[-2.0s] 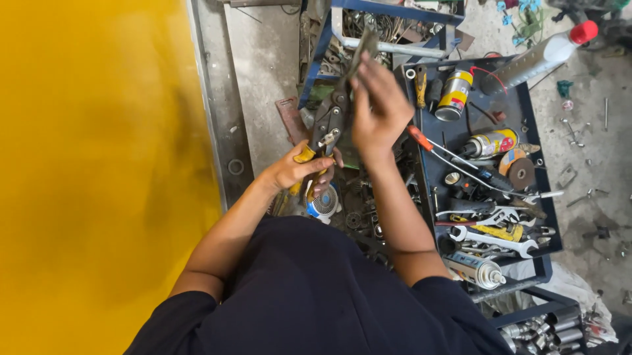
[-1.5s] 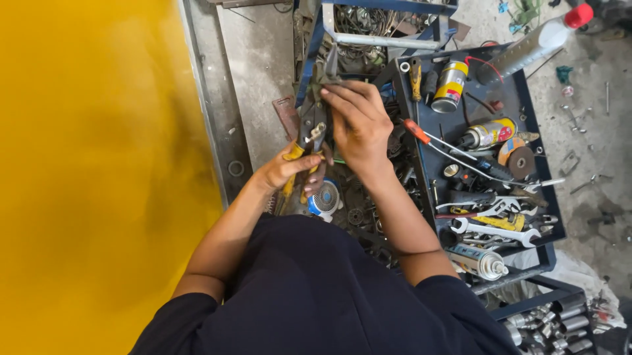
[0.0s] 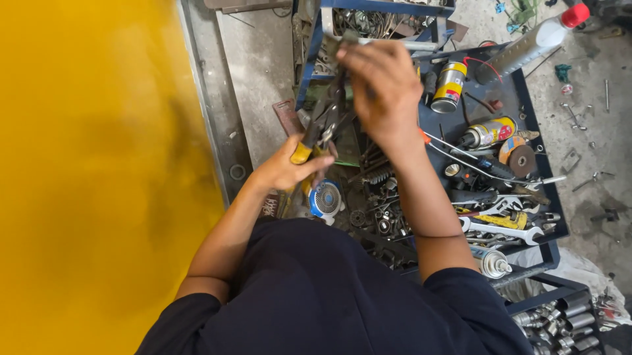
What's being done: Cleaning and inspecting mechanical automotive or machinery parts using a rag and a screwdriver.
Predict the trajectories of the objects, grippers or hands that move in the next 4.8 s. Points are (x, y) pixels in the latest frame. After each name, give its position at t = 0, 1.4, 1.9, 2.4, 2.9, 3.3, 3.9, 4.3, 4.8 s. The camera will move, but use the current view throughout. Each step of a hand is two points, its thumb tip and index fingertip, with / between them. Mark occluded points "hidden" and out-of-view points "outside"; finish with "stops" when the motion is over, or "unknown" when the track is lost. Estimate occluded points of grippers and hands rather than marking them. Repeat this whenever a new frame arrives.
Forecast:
yellow-handled tin snips: (322, 126) (311, 102) (317, 96) (317, 110) (312, 111) (315, 116) (320, 119) (321, 123) (317, 126)
olive green rag: (342, 49) (328, 63) (305, 115) (370, 50) (317, 91) (318, 101) (315, 107) (335, 71) (315, 107)
left hand: (331, 162)/(331, 160) (300, 132)/(293, 102) (305, 128)/(300, 102) (324, 147)/(326, 143) (313, 145)/(324, 148) (312, 152)/(321, 152) (320, 159)/(323, 157) stops
right hand: (352, 69)/(342, 52) (354, 74)/(345, 61) (326, 126)/(312, 118) (392, 42)/(392, 17) (331, 127)/(316, 105) (339, 133)/(326, 113) (329, 137)/(316, 119) (354, 93)/(347, 81) (323, 138)/(319, 107)

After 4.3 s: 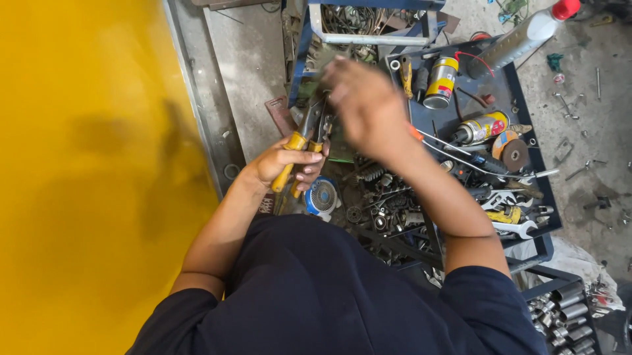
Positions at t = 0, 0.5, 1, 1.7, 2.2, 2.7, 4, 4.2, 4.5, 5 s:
yellow-handled tin snips: (314, 118) (311, 121) (311, 120) (307, 109) (317, 133) (317, 143) (317, 139) (315, 139) (315, 142) (329, 104)
olive green rag: (326, 65) (308, 101) (305, 116) (354, 142) (398, 111) (364, 81) (358, 75) (358, 84) (356, 83) (398, 49)
left hand: (317, 158)/(320, 155) (317, 156)/(317, 155) (311, 156)/(314, 163) (293, 173)/(318, 147) (269, 194)/(341, 178) (252, 184)/(340, 193) (248, 166)/(320, 195) (246, 161)/(315, 195) (244, 161)/(309, 198) (313, 166)/(302, 104)
right hand: (346, 87)/(339, 75) (316, 132)/(312, 102) (318, 155)/(304, 130) (386, 146)/(359, 127) (432, 92)/(398, 79) (361, 104)/(357, 92) (359, 106)/(349, 95) (369, 114)/(354, 107) (376, 108)/(361, 96) (433, 29)/(419, 21)

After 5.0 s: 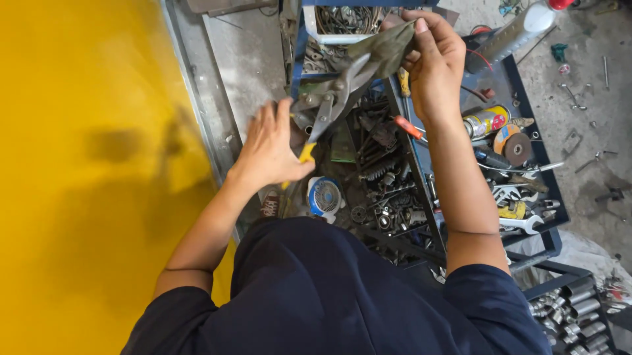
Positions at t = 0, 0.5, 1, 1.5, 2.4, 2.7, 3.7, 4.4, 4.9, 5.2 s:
olive green rag: (385, 47) (360, 59) (349, 71) (335, 98) (367, 105) (358, 80) (359, 96) (308, 104) (309, 110) (302, 114)
left hand: (309, 169)/(295, 109) (314, 153)/(280, 97) (316, 154)/(281, 100) (318, 153)/(283, 98) (312, 149)/(296, 112) (319, 152)/(305, 116) (321, 146)/(301, 113) (307, 147)/(294, 110) (298, 151)/(290, 115) (301, 148)/(291, 111)
right hand: (418, 25)/(403, 18) (359, 91)/(350, 77) (358, 90)/(346, 83) (349, 121)/(335, 112) (382, 92)/(375, 79) (359, 80)/(364, 71) (353, 95)/(340, 98) (325, 108)/(317, 86) (326, 110)/(314, 90) (321, 119)/(310, 103)

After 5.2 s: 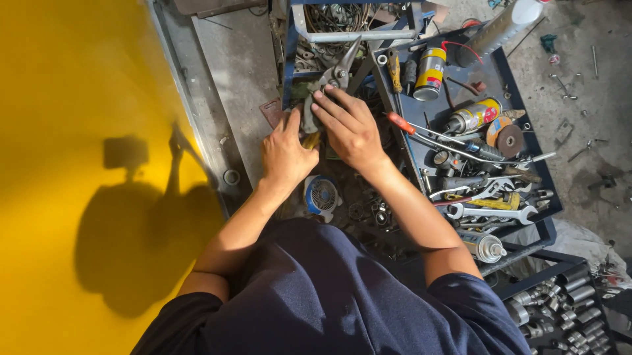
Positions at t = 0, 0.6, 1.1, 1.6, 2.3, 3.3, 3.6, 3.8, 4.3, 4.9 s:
yellow-handled tin snips: (322, 103) (328, 96) (324, 105) (320, 106) (325, 125) (311, 105) (301, 97) (293, 81) (302, 86) (302, 91)
olive green rag: (311, 110) (321, 116) (318, 135) (322, 136) (331, 141) (326, 122) (330, 99) (323, 100) (334, 94) (337, 89)
left hand: (309, 144)/(300, 106) (321, 145)/(303, 107) (329, 147)/(312, 122) (322, 150)/(307, 124) (321, 159)/(303, 122) (307, 144)/(291, 109) (307, 138)/(311, 127) (290, 129)/(307, 111) (291, 126)/(320, 120) (287, 135)/(311, 132)
right hand: (330, 116)/(319, 99) (337, 133)/(323, 115) (335, 147)/(325, 129) (337, 134)/(324, 125) (342, 117)/(334, 119) (326, 104)/(321, 105) (338, 83)/(336, 80) (329, 83)/(323, 81) (323, 92)/(323, 84) (345, 69)/(344, 70)

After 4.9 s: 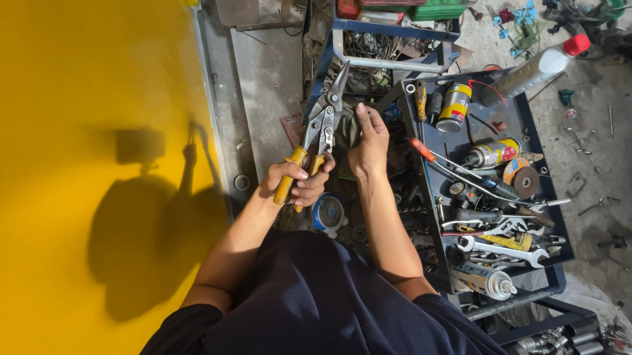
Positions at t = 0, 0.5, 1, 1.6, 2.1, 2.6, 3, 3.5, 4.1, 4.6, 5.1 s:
yellow-handled tin snips: (318, 132) (314, 135) (318, 140) (320, 149) (324, 152) (329, 155) (328, 152) (322, 139) (315, 120) (323, 117) (307, 111)
olive green rag: (351, 126) (332, 115) (339, 113) (340, 116) (339, 127) (354, 117) (354, 122) (325, 137) (325, 129) (333, 128) (324, 124)
left hand: (300, 174)/(323, 171) (298, 174)/(319, 170) (303, 180)/(327, 176) (307, 187)/(326, 184) (310, 192)/(329, 185) (320, 192)/(322, 192) (319, 190)/(324, 188) (310, 174)/(315, 180) (311, 170)/(328, 160) (317, 167)/(326, 149) (312, 159)/(325, 130)
right hand: (360, 109)/(359, 109) (333, 158)/(332, 136) (336, 179)/(339, 129) (328, 176)/(329, 131) (345, 149)/(343, 134) (347, 137)/(350, 122) (344, 141)/(348, 131) (322, 156)/(318, 144) (340, 151)/(339, 142) (332, 131)/(338, 126) (330, 131)/(335, 127)

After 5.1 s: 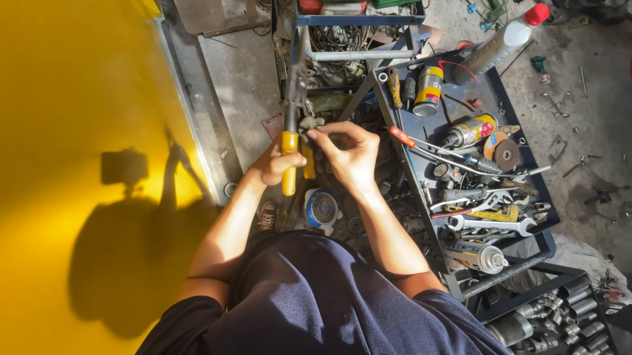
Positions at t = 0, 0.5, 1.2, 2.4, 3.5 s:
yellow-handled tin snips: (294, 113) (257, 96) (293, 113) (502, 86) (496, 82)
olive green rag: (311, 125) (363, 126) (363, 140) (554, 123) (543, 120)
left hand: (302, 161)/(314, 131) (284, 151)/(300, 102) (329, 161)/(331, 108) (454, 98)/(460, 87) (458, 97)/(462, 95)
right hand: (317, 132)/(322, 127) (376, 125)/(387, 126) (372, 122)/(360, 130) (582, 97)/(564, 106) (551, 92)/(544, 109)

